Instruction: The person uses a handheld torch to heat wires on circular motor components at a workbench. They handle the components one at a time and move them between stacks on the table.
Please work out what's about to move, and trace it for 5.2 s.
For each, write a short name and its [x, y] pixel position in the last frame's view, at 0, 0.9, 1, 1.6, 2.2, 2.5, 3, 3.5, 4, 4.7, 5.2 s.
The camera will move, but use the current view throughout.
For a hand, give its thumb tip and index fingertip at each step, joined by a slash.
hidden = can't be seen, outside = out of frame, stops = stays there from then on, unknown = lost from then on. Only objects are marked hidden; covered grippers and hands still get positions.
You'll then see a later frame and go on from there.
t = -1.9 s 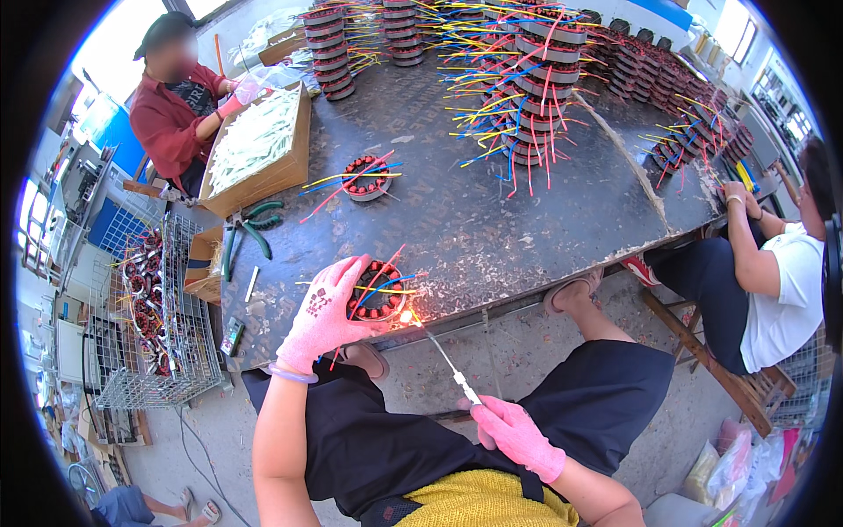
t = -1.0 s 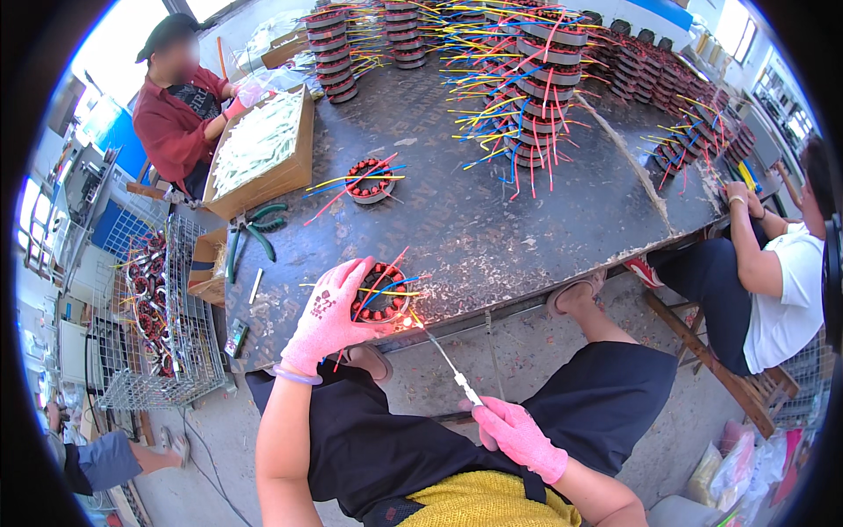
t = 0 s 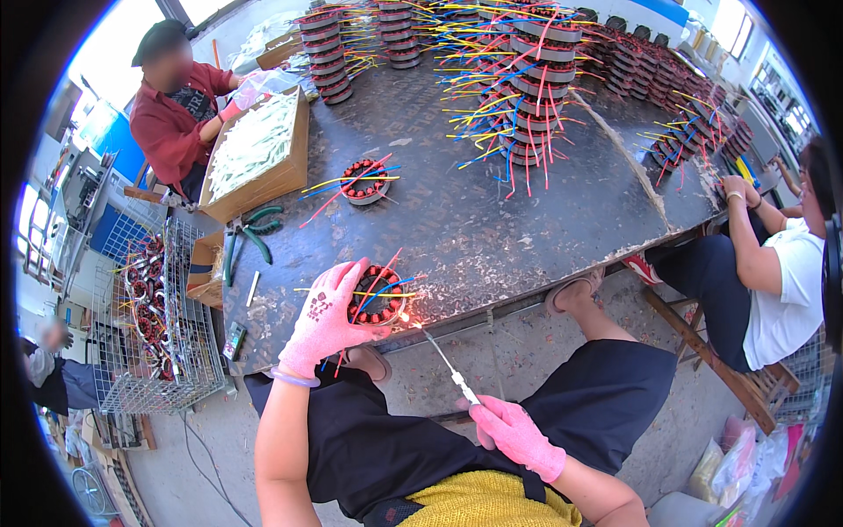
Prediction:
handheld gas torch with white handle: [461, 382] [468, 382] [469, 379] [472, 379] [523, 348] [530, 343] [492, 371] [471, 381] stops
right hand: [476, 409]/[458, 406] [479, 408]/[463, 405] [481, 407]/[465, 403] [484, 406]/[469, 402] [534, 375]/[516, 376] [541, 367]/[529, 382] [505, 399]/[490, 392] [483, 408]/[468, 403] stops

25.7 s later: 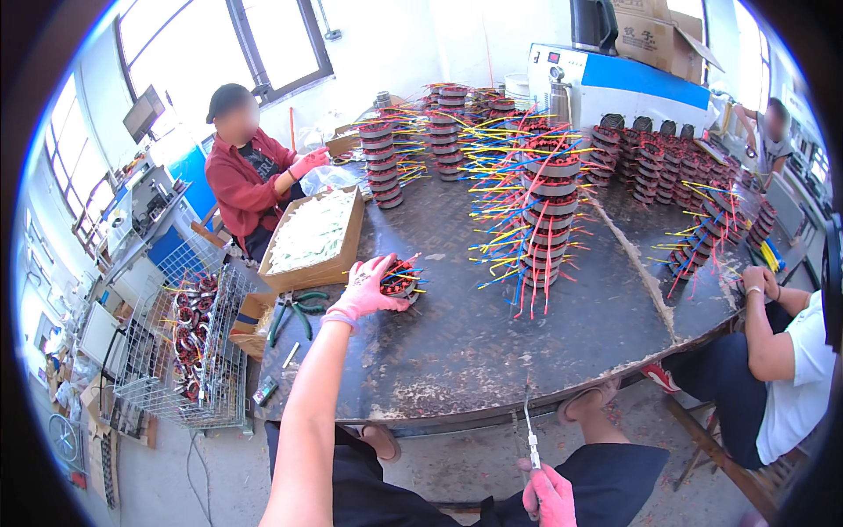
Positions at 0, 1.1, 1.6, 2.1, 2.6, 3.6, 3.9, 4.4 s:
handheld gas torch with white handle: [533, 448] [599, 444] [598, 443] [596, 437] [594, 439] [586, 433] stops
left hand: [405, 307]/[392, 255] [530, 259]/[517, 245] [485, 265]/[488, 256] [517, 279]/[479, 262] [521, 293]/[503, 276] [546, 275]/[509, 238] [552, 275]/[521, 239] [555, 275]/[521, 236]
right hand: [539, 472]/[519, 473] [597, 468]/[583, 484] [596, 465]/[579, 476] [591, 461]/[575, 471] [584, 465]/[566, 463] [585, 458]/[572, 476] [593, 456]/[576, 466] [585, 457]/[567, 457]

